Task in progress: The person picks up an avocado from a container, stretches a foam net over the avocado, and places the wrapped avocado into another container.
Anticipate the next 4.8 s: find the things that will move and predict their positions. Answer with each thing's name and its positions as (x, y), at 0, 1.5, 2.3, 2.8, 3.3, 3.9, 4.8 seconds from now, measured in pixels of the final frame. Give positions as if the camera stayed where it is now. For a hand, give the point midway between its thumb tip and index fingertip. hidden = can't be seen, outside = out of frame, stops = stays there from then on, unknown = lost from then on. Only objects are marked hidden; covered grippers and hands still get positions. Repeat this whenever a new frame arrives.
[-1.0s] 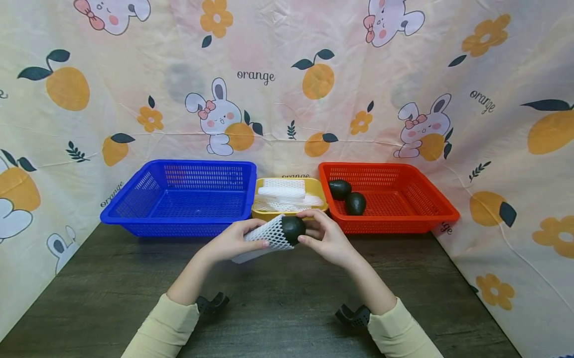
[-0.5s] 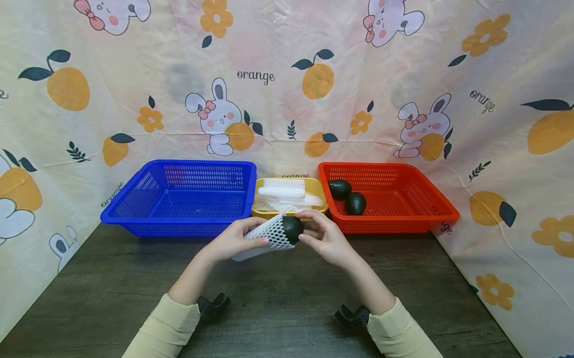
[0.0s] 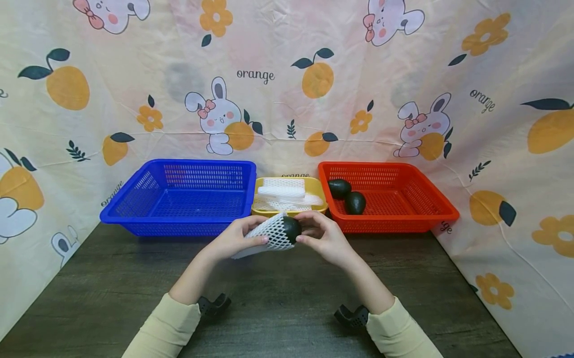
white foam net sleeve: (265, 237) (269, 237) (272, 239) (272, 240) (272, 241) (276, 231) (283, 221)
left hand: (271, 231) (275, 231) (277, 233) (276, 233) (276, 234) (268, 219) (269, 220)
right hand: (295, 229) (290, 235) (291, 236) (288, 230) (284, 239) (292, 230) (303, 223)

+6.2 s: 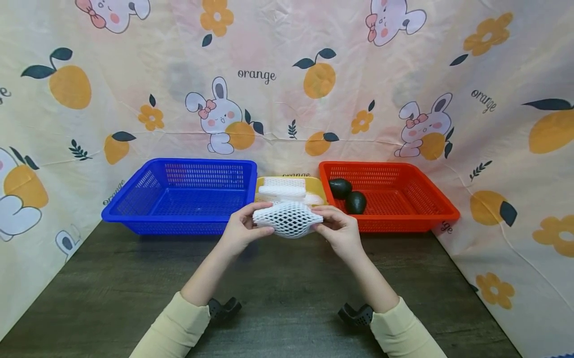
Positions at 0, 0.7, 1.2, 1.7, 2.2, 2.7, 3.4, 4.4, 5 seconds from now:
dark green avocado: (290, 220) (289, 218) (288, 218) (286, 220) (284, 226) (280, 223) (254, 210) (218, 194) (211, 191)
white foam net sleeve: (288, 219) (287, 217) (286, 217) (286, 220) (285, 225) (282, 222) (257, 209) (221, 193) (214, 189)
left hand: (271, 217) (273, 214) (279, 215) (281, 221) (283, 227) (278, 224) (254, 212) (217, 196) (208, 193)
right hand: (312, 219) (310, 218) (309, 219) (308, 222) (304, 224) (305, 223) (332, 211) (343, 218) (343, 218)

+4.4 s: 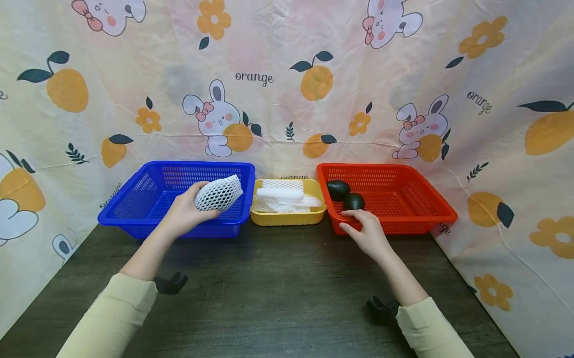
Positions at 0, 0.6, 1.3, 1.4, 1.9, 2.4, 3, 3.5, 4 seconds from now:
dark green avocado: (215, 196) (209, 193) (220, 191) (221, 193) (223, 196) (228, 200) (229, 204) stops
white foam net sleeve: (219, 195) (211, 191) (222, 189) (224, 191) (225, 194) (230, 198) (231, 203) stops
left hand: (215, 198) (206, 194) (216, 194) (216, 195) (218, 199) (223, 200) (222, 205) (226, 205) (222, 201)

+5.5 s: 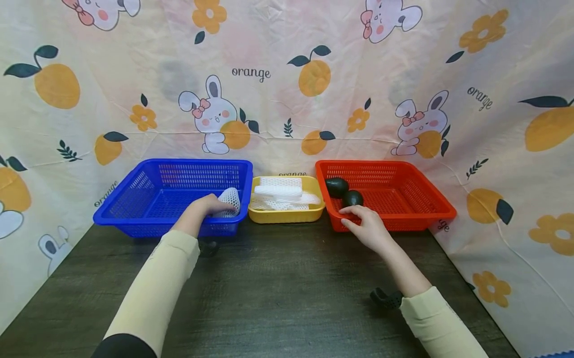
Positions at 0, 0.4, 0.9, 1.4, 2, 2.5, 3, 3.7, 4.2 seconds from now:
left hand: (222, 204) (221, 199) (226, 194) (236, 210) (239, 220) stops
right hand: (340, 217) (345, 213) (359, 196) (360, 190) (357, 192) (355, 193) (349, 195) (350, 200) (351, 199)

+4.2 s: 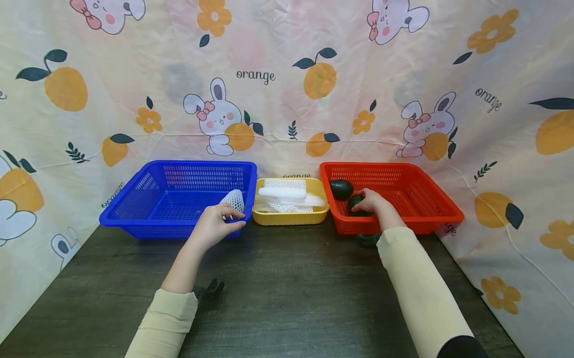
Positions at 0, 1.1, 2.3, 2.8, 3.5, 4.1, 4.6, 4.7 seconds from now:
dark green avocado: (358, 205) (361, 198) (364, 190) (363, 190) (359, 194) (351, 203) (347, 206) (346, 206)
right hand: (356, 202) (360, 192) (363, 182) (363, 181) (360, 185) (353, 194) (348, 198) (347, 198)

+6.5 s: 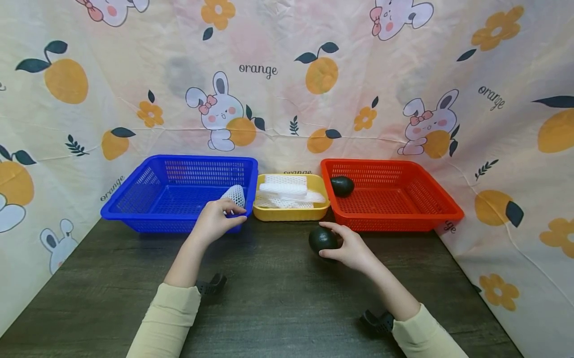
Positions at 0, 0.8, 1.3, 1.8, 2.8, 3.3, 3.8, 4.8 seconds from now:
left hand: (245, 216) (245, 216) (245, 216) (245, 216) (246, 215) (252, 201) (263, 191) (276, 185)
right hand: (319, 239) (314, 247) (315, 246) (314, 245) (318, 238) (320, 216) (316, 190) (302, 185)

